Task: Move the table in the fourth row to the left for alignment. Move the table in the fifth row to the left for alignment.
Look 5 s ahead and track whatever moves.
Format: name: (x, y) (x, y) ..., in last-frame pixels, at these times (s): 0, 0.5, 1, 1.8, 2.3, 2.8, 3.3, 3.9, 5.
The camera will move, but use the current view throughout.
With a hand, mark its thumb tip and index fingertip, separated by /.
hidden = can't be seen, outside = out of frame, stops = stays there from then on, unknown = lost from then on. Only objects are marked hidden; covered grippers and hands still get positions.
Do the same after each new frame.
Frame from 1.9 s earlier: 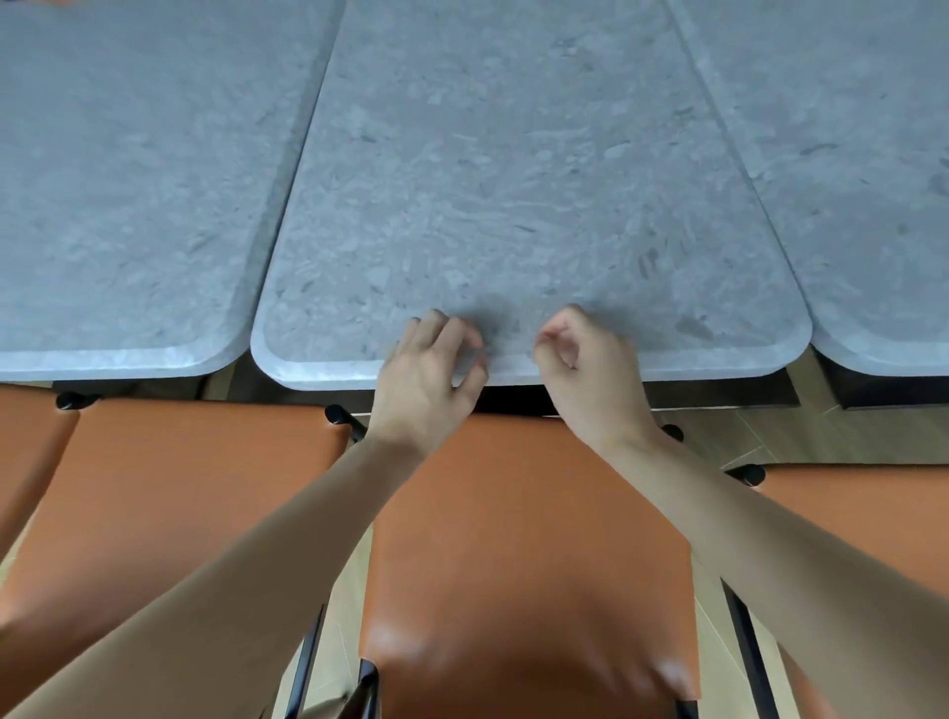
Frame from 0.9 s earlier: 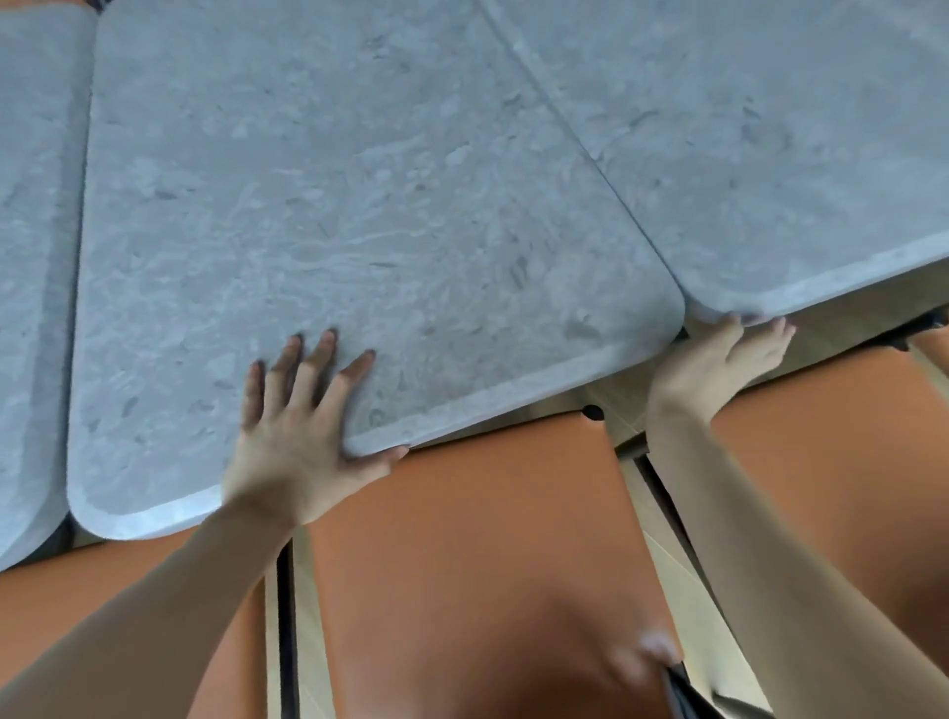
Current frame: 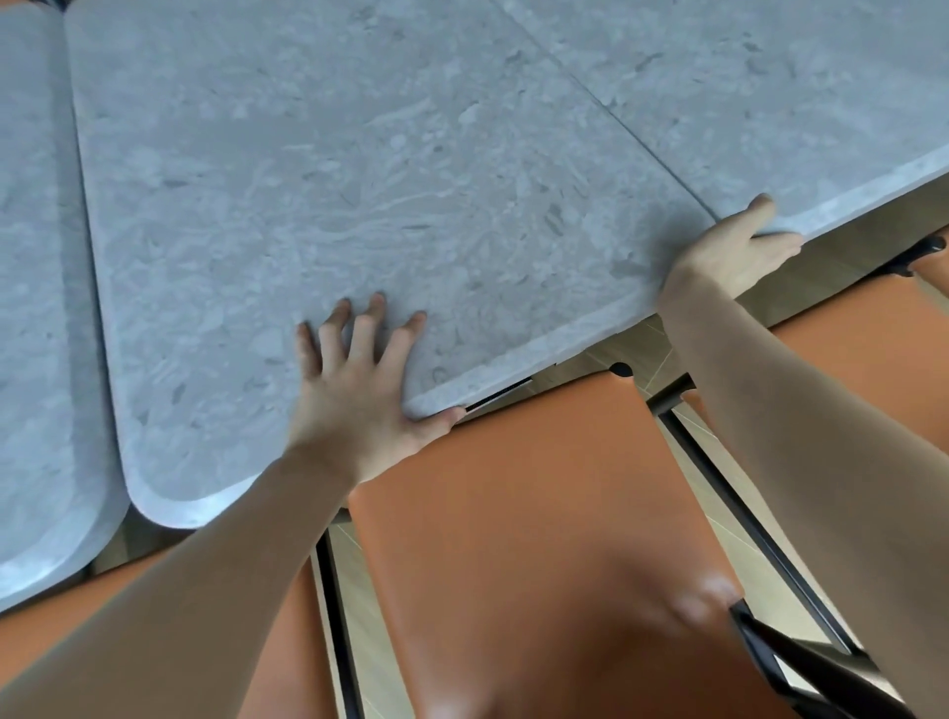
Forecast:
grey marble-top table: (334, 193) (354, 189) (343, 168) stops
grey marble-top table: (45, 297) (45, 297) (45, 297) (45, 297) (45, 297) (45, 297) (45, 297) (45, 297) outside
left hand: (460, 413)/(409, 322) (464, 406)/(413, 304) (232, 518)/(212, 411) unknown
right hand: (773, 204)/(777, 232) (609, 266)/(645, 237) (401, 405)/(372, 275) unknown

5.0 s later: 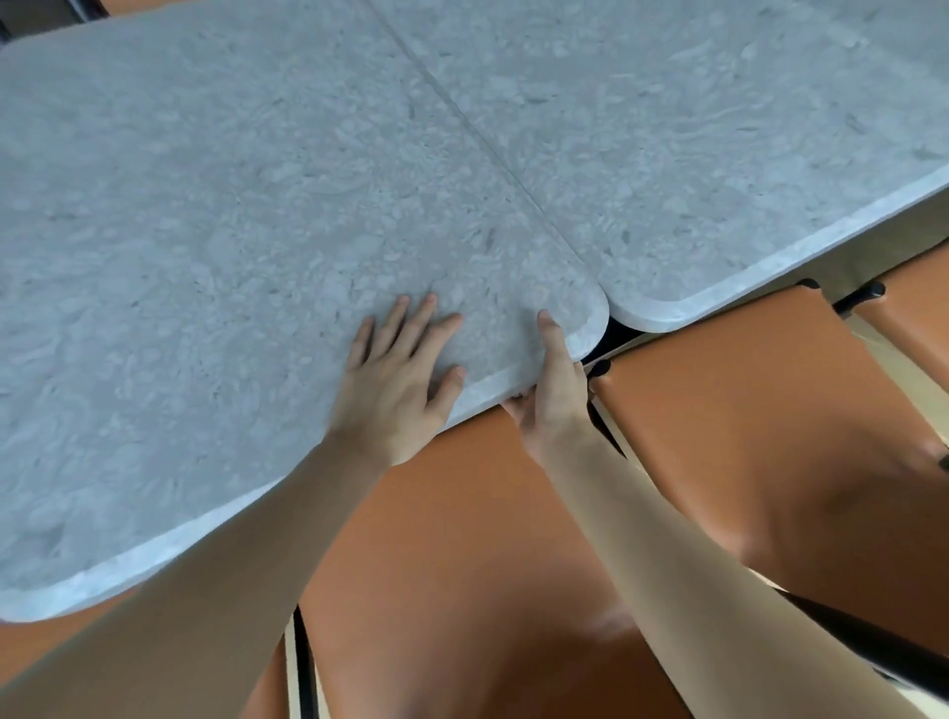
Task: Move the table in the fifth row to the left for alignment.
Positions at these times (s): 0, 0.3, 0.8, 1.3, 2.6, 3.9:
grey marble-top table: (252, 237) (260, 245) (258, 231) (256, 236) (266, 243) (276, 250)
left hand: (457, 366)/(452, 313) (434, 412)/(432, 368) (174, 471)/(225, 468) (210, 461)/(229, 464) (221, 527)/(285, 529) (468, 455)/(444, 342)
right hand: (533, 315)/(529, 333) (509, 325)/(487, 343) (464, 346)/(456, 352) (463, 355)/(456, 359) (479, 381)/(468, 380) (660, 318)/(702, 323)

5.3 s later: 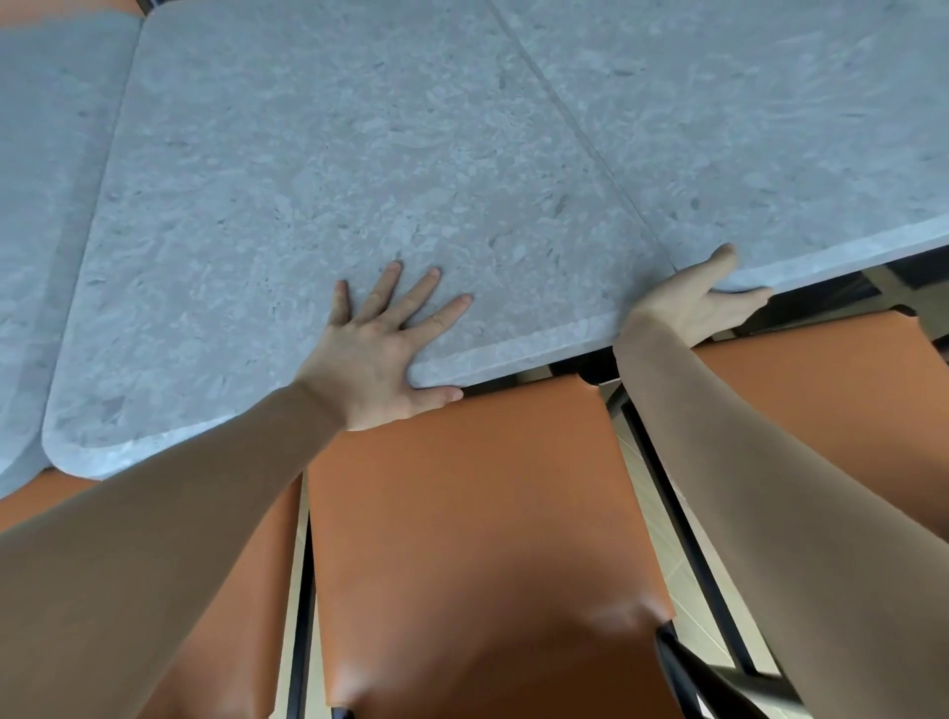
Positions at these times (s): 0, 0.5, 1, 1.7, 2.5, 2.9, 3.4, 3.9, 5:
grey marble-top table: (45, 230) (45, 230) (45, 230) (45, 230) (45, 230) (45, 230) (45, 230) (45, 230) outside
left hand: (461, 389)/(465, 287) (465, 388)/(467, 286) (458, 363)/(439, 300) unknown

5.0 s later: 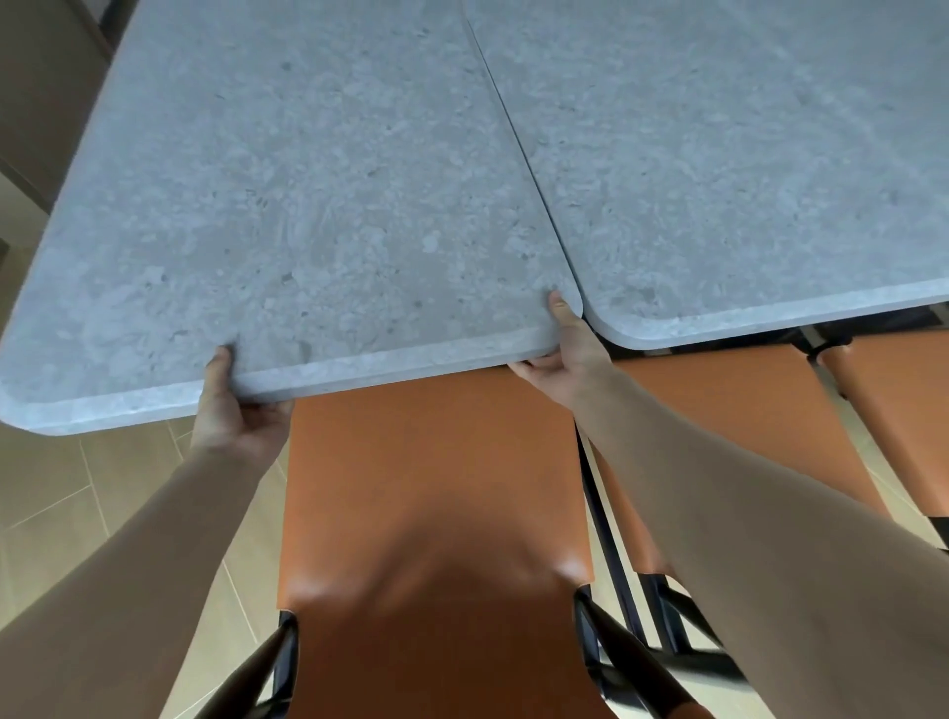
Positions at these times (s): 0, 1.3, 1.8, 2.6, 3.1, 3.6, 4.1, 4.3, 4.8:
grey marble-top table: (289, 170) (297, 183) (290, 192) (316, 198) (322, 194) (319, 187) (309, 157) stops
left hand: (238, 333)/(258, 332) (228, 339)/(249, 344) (216, 347)/(242, 353) (224, 343)/(241, 356) (240, 347)/(252, 360) (241, 348)/(261, 363) (267, 379)/(289, 391) (173, 341)/(221, 340) unknown
right hand: (536, 292)/(530, 310) (530, 307)/(527, 322) (525, 314)/(521, 337) (523, 309)/(525, 336) (532, 308)/(538, 337) (527, 309)/(530, 336) (488, 346)/(505, 369) (434, 297)/(443, 338) unknown

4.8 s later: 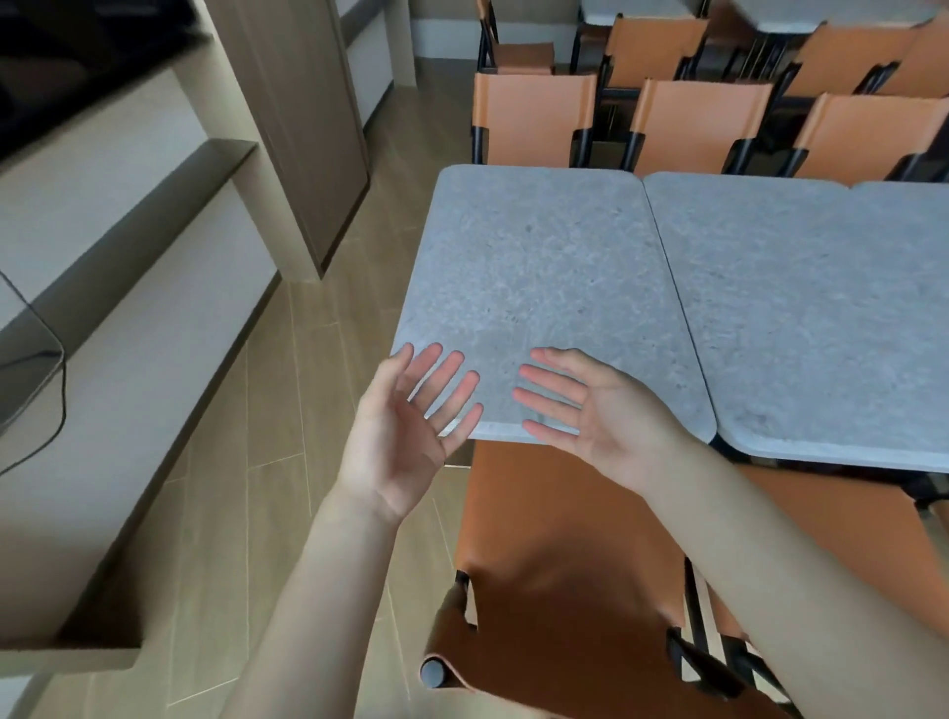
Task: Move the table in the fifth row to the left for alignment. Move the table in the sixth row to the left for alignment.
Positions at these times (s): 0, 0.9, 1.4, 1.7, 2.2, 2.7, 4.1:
left hand: (416, 344)/(448, 346) outside/(58, 216) (172, 42)/(195, 25) outside outside outside outside
right hand: (543, 353)/(527, 354) (132, 268)/(135, 227) (239, 80)/(241, 55) (247, 9)/outside outside outside outside

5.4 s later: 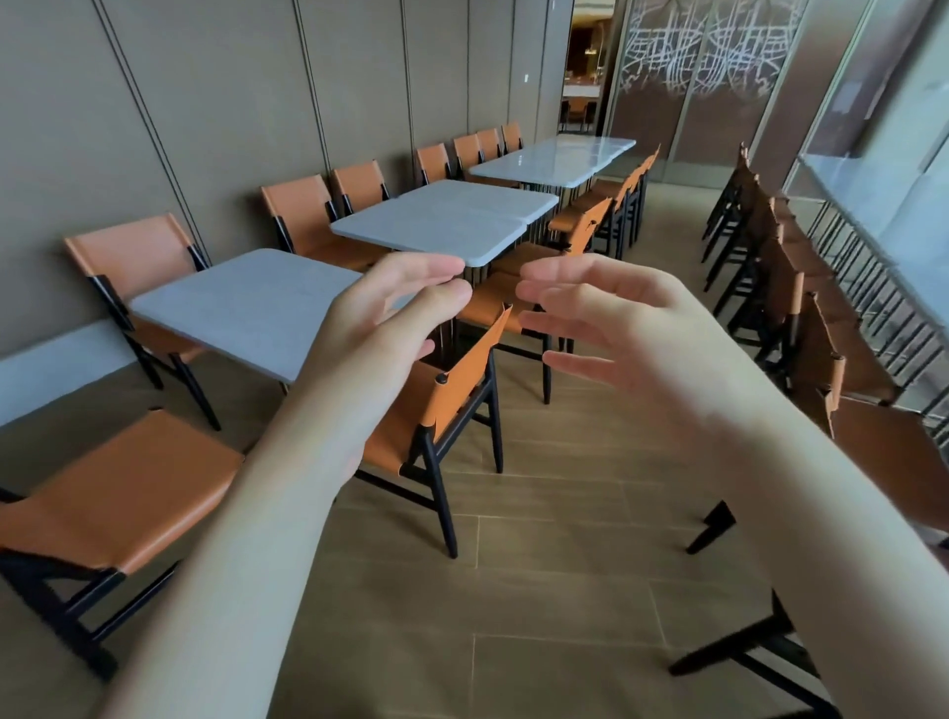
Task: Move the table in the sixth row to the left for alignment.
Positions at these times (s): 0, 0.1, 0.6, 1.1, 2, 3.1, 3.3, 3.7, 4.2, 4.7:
left hand: (455, 284)/(470, 260) (413, 258)/(432, 242) (385, 198)/(401, 195) (513, 180)/(518, 180) (582, 154)/(585, 152) (623, 152)/(623, 151) (609, 158)/(609, 158) (575, 162)/(576, 161) (553, 187)/(552, 187) (534, 220)/(523, 217)
right hand: (548, 291)/(522, 275) (491, 268)/(473, 254) (440, 211)/(431, 202) (549, 194)/(541, 187) (598, 155)/(594, 151) (638, 145)/(633, 144) (623, 150)/(619, 148) (593, 153)/(588, 150) (563, 176)/(557, 176) (540, 211)/(532, 208)

